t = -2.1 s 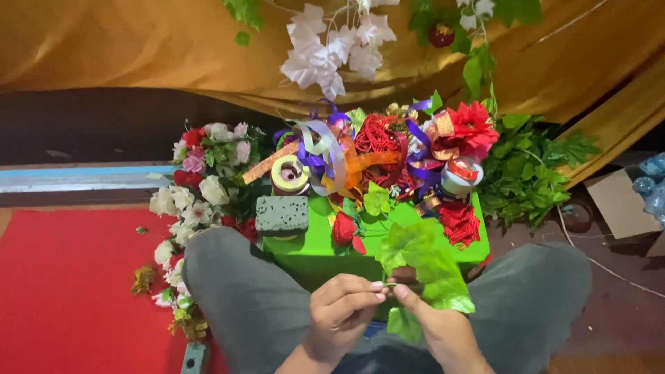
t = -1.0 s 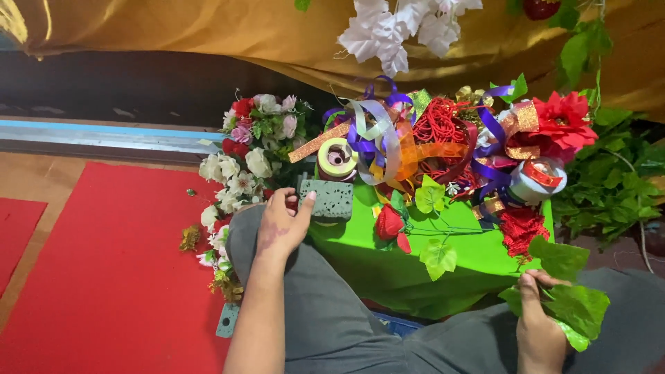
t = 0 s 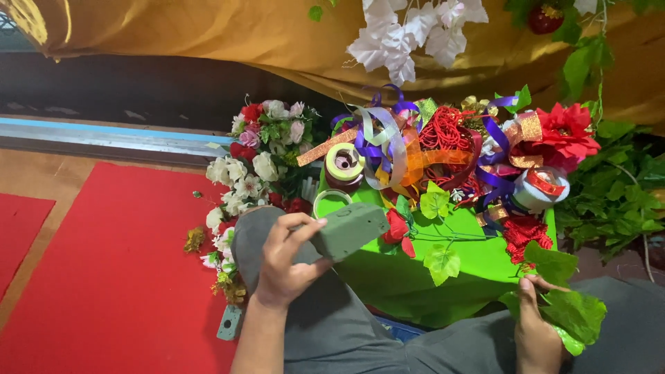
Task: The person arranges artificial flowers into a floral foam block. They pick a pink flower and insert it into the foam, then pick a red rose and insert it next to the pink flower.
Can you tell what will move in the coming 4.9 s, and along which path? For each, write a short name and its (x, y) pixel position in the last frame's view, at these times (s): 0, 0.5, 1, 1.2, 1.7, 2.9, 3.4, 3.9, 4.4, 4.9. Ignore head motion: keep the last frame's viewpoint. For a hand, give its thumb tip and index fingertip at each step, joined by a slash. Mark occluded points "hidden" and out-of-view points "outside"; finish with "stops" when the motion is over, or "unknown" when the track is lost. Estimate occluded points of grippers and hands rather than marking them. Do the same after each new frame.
green floral foam block: (351, 231) (359, 234) (356, 217) (346, 214) (357, 216) (420, 234) (396, 211) (403, 218) (400, 213) (304, 187)
green artificial leaf sprig: (558, 298) (556, 295) (553, 294) (553, 295) (552, 293) (484, 198) (494, 168) (432, 152) (433, 130) (445, 163)
left hand: (336, 253)/(321, 221) (354, 264)/(347, 252) (328, 233)/(321, 224) (317, 229)/(324, 227) (332, 232)/(333, 222) (396, 236)/(406, 217) (387, 242)/(386, 184) (402, 256)/(390, 196) (397, 253)/(385, 196) (308, 221)/(307, 213)
right hand: (527, 278)/(516, 318) (526, 280)/(520, 293) (519, 277)/(510, 318) (520, 278)/(519, 295) (517, 276)/(514, 307) (440, 203)/(437, 202) (440, 181)/(446, 171) (411, 185)/(423, 151) (409, 154)/(412, 135) (422, 191)/(433, 167)

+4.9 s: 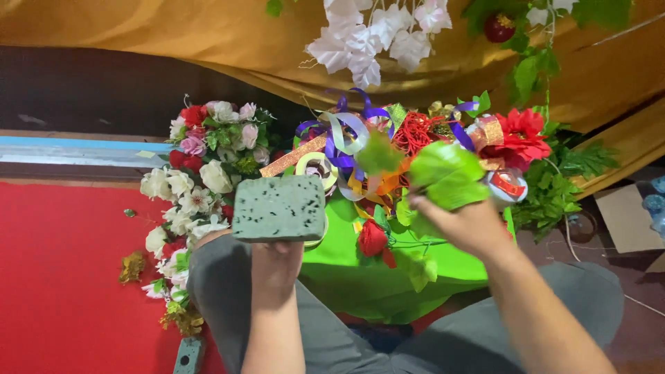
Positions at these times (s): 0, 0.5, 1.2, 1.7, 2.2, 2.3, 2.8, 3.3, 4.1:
green floral foam block: (279, 208) (270, 211) (294, 208) (299, 207) (305, 205) (306, 206) (330, 210) stops
green artificial leaf sprig: (431, 173) (445, 192) (413, 242) (421, 247) (416, 245) stops
left hand: (287, 247)/(285, 238) (275, 247)/(265, 236) (300, 237)/(286, 195) (304, 238)/(291, 196) (309, 235)/(295, 193) (309, 235)/(298, 196) (336, 243)/(326, 208) (336, 242)/(321, 205) (345, 241)/(329, 200)
right hand: (410, 204)/(417, 177) (437, 207)/(441, 192) (429, 249)/(421, 231) (441, 250)/(438, 240) (452, 249)/(448, 239) (447, 247)/(443, 233) (429, 235)/(431, 222) (434, 238)/(431, 230) (427, 243)/(423, 226)

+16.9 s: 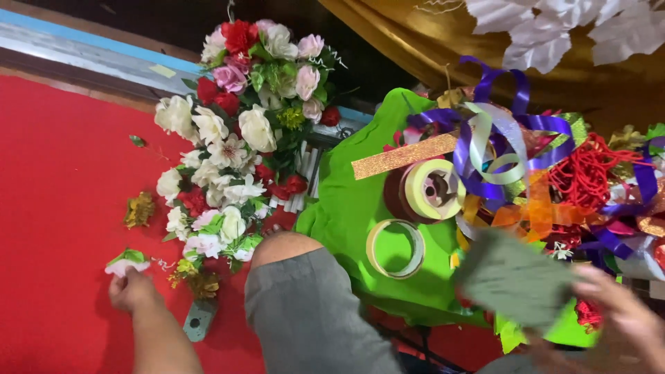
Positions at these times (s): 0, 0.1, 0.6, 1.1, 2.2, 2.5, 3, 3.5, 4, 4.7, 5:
green floral foam block: (514, 280) (442, 287) (408, 248) (409, 261) stops
pale pink artificial rose with leaves: (128, 264) (121, 274) (111, 287) (97, 324) outside (632, 343) (533, 314) (540, 320) (559, 315) (488, 325) (488, 334)
left hand: (126, 267)/(121, 269) (120, 277)/(117, 281) (111, 298)/(103, 295) (88, 345)/(91, 317) outside outside (535, 344)/(517, 311) (547, 350)/(535, 346) (565, 370)/(558, 354) (527, 342)/(513, 333) (532, 344)/(519, 334)
right hand: (503, 341)/(588, 304) (461, 334)/(516, 296) (418, 293)/(445, 250) outside/(426, 368) outside outside outside/(605, 362) outside outside outside outside

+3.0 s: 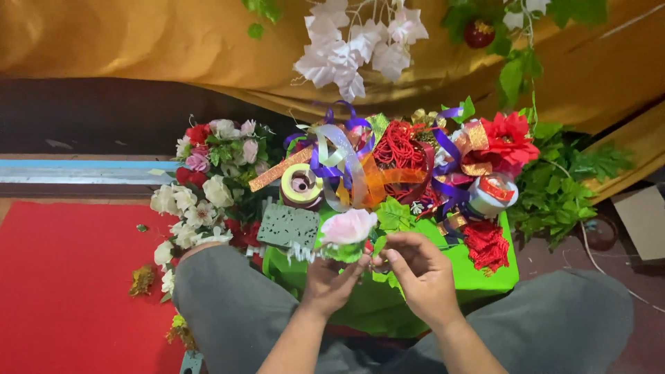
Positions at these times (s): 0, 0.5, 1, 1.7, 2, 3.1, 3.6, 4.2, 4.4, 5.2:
pale pink artificial rose with leaves: (348, 230) (333, 224) (343, 218) (319, 244) (318, 248) (309, 243) (308, 239) (319, 224) (319, 223) (312, 218)
left hand: (368, 256)/(361, 241) (357, 249)/(359, 253) (364, 256)/(364, 249) (364, 258)/(360, 257) (365, 256)/(362, 255) (354, 252)/(348, 248) (352, 250)/(347, 244) (369, 257)/(363, 248) (367, 254)/(363, 250) (363, 252)/(361, 248)
right hand: (389, 255)/(386, 243) (377, 270)/(368, 260) (378, 270)/(376, 267) (383, 261)/(386, 264) (386, 261)/(391, 262) (382, 260)/(391, 259) (379, 261)/(390, 260) (382, 261)/(384, 259) (378, 264)/(383, 259) (373, 263)/(379, 265)

